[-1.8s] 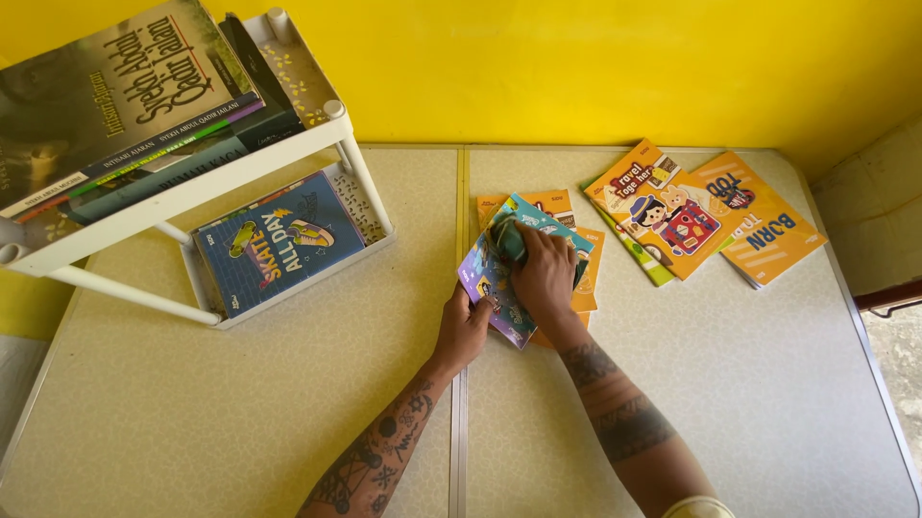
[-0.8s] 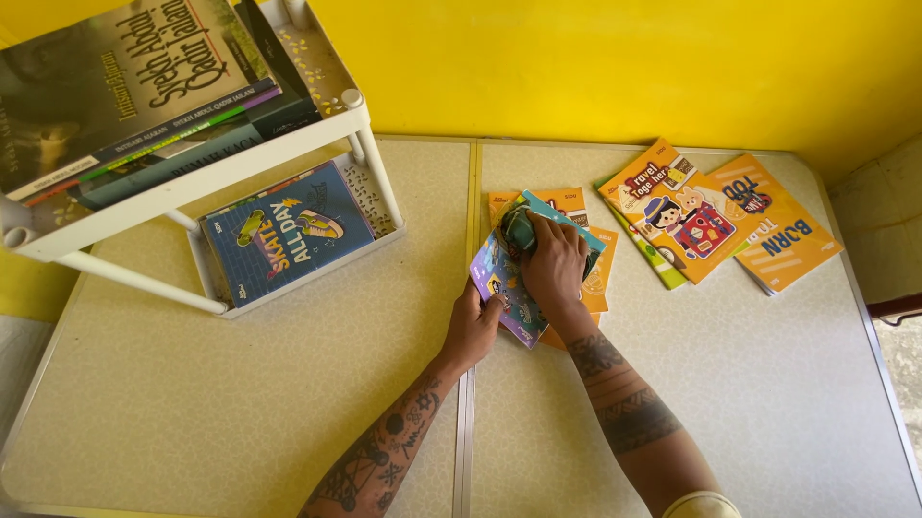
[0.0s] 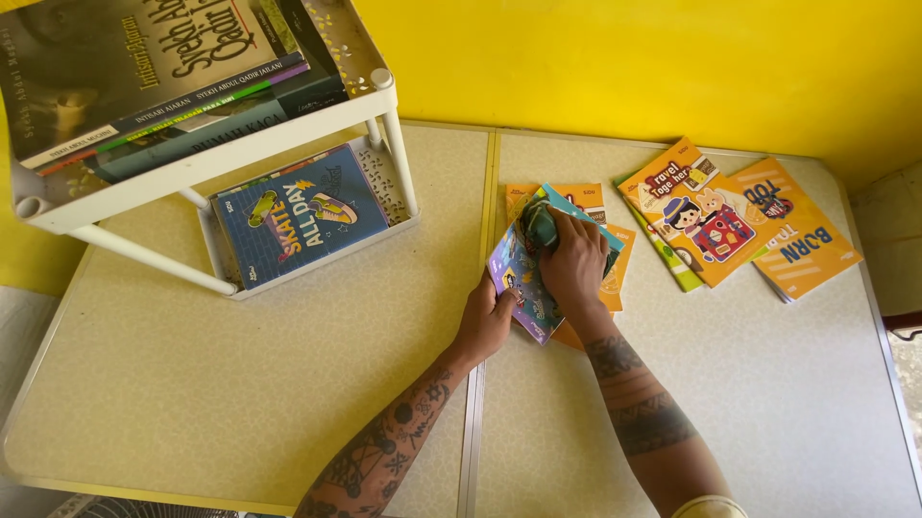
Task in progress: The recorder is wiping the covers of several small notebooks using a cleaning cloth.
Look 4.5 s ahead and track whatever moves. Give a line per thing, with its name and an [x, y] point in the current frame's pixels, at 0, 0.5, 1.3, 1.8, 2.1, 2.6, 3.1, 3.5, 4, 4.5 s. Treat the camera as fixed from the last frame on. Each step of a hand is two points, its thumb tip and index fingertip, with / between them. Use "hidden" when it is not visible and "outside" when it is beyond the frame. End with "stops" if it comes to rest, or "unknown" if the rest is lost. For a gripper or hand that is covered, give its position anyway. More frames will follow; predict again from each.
dark green cleaning cloth: [540, 226] [534, 271] [533, 260] [536, 231] [537, 255] [538, 228] [540, 268] [536, 243] [535, 267] [535, 223]
right hand: [548, 243]/[549, 207] [541, 289]/[546, 250] [541, 272]/[544, 238] [540, 250]/[548, 214] [541, 271]/[550, 235] [539, 245]/[550, 212] [541, 285]/[551, 244] [546, 259]/[548, 222] [544, 284]/[547, 244] [539, 238]/[548, 207]

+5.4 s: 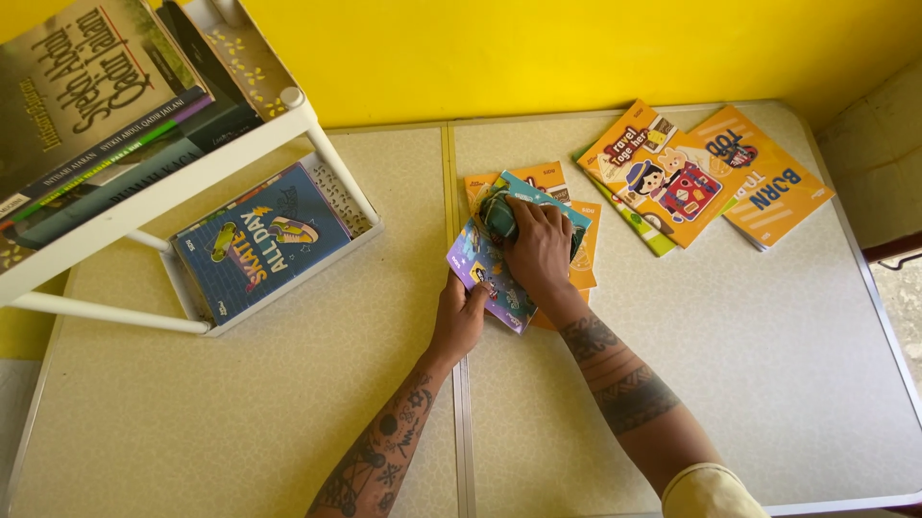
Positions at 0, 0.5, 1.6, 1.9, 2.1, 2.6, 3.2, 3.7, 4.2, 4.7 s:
teal and purple patterned notebook: [516, 250] [517, 250] [517, 250] [516, 249] [516, 250] [518, 249] [521, 249] [522, 251] [523, 252] [490, 241]
dark green cleaning cloth: [500, 216] [501, 253] [500, 244] [495, 215] [498, 222] [502, 256] [503, 254] [503, 218] [508, 262] [557, 225]
left hand: [485, 284]/[479, 257] [485, 283]/[475, 246] [484, 283]/[474, 247] [484, 281]/[477, 252] [485, 285]/[475, 252] [483, 283]/[471, 247] [486, 282]/[475, 248] [488, 282]/[478, 249] [489, 283]/[482, 250] [460, 269]/[453, 239]
right hand: [507, 235]/[510, 197] [504, 269]/[510, 232] [501, 263]/[509, 222] [503, 235]/[505, 195] [506, 238]/[506, 201] [512, 274]/[507, 233] [510, 269]/[510, 231] [514, 238]/[515, 199] [515, 279]/[518, 239] [543, 233]/[551, 212]

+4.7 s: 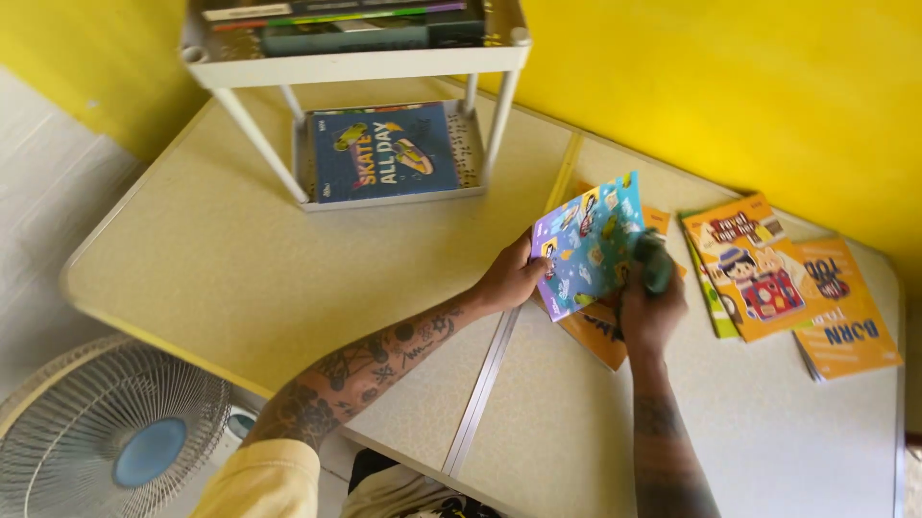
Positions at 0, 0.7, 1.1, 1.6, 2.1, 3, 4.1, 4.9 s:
teal and purple patterned notebook: [588, 248] [591, 279] [596, 301] stops
dark green cleaning cloth: [654, 263] [702, 289] [585, 273] [585, 281] [591, 268] [580, 287] [581, 285] [609, 272]
left hand: [548, 259]/[555, 231] [541, 306]/[568, 300] [539, 322]/[557, 322] stops
right hand: [637, 264]/[654, 250] [692, 280]/[707, 281] [583, 297]/[591, 253] [580, 301]/[597, 260] [595, 292]/[606, 253] [580, 305]/[592, 264] [579, 302]/[589, 263] [613, 294]/[621, 262]

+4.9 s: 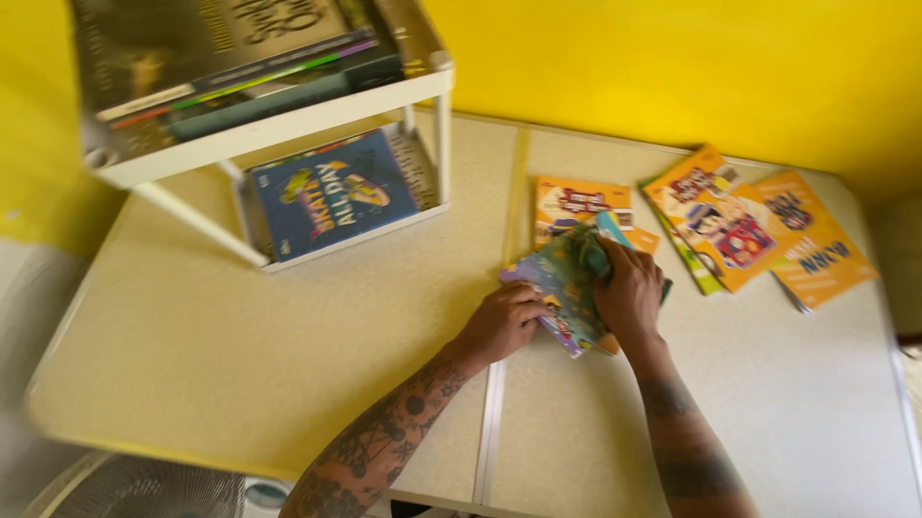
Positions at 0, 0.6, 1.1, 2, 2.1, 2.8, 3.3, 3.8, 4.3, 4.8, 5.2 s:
dark green cleaning cloth: [592, 252] [593, 238] [568, 261] [570, 249] [569, 235] [568, 253] [567, 279] [574, 248] [565, 260] [563, 273] [565, 250]
right hand: [601, 272]/[601, 240] [593, 256]/[603, 220] [577, 280]/[577, 239] [576, 269]/[577, 230] [574, 254]/[577, 218] [576, 271]/[579, 233] [569, 300]/[578, 259] [577, 267]/[583, 229] [571, 279]/[573, 240] [567, 289]/[572, 248] [571, 271]/[573, 231]

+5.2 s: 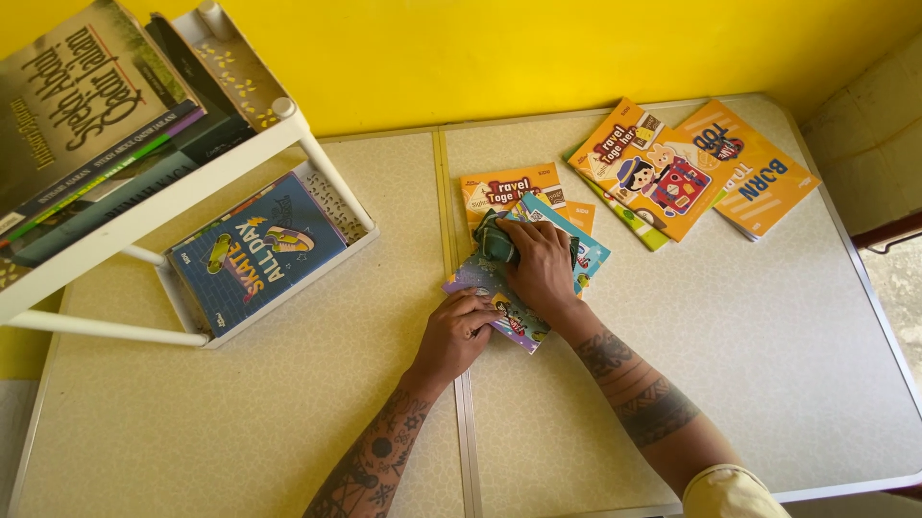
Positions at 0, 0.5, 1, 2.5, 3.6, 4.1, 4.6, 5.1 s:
dark green cleaning cloth: [497, 240] [499, 255] [499, 261] [497, 255] [503, 259] [501, 247] [496, 237] [500, 256]
right hand: [509, 259]/[499, 220] [512, 269]/[501, 232] [511, 278]/[500, 239] [511, 269]/[501, 231] [513, 275]/[505, 235] [515, 264]/[504, 226] [510, 255]/[499, 217] [512, 273]/[501, 234]

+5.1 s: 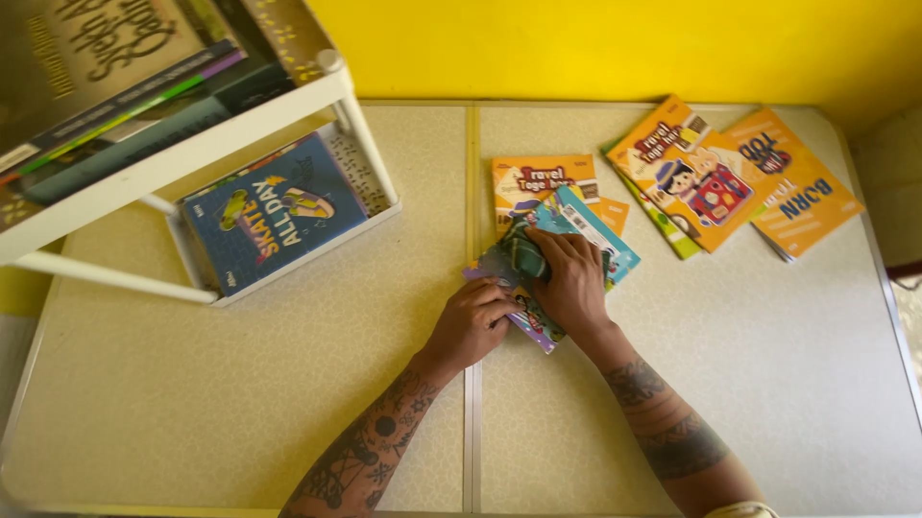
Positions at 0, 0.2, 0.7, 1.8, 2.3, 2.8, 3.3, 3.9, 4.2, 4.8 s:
dark green cleaning cloth: [526, 252] [525, 232] [522, 239] [528, 234] [528, 256] [529, 254] [532, 232] [529, 248] [527, 244] [527, 235]
right hand: [536, 270]/[530, 230] [534, 249]/[529, 211] [534, 258]/[528, 217] [539, 256]/[533, 216] [540, 271]/[534, 229] [541, 271]/[535, 230] [542, 253]/[539, 211] [541, 266]/[534, 223] [540, 265]/[535, 221] [534, 250]/[529, 215]

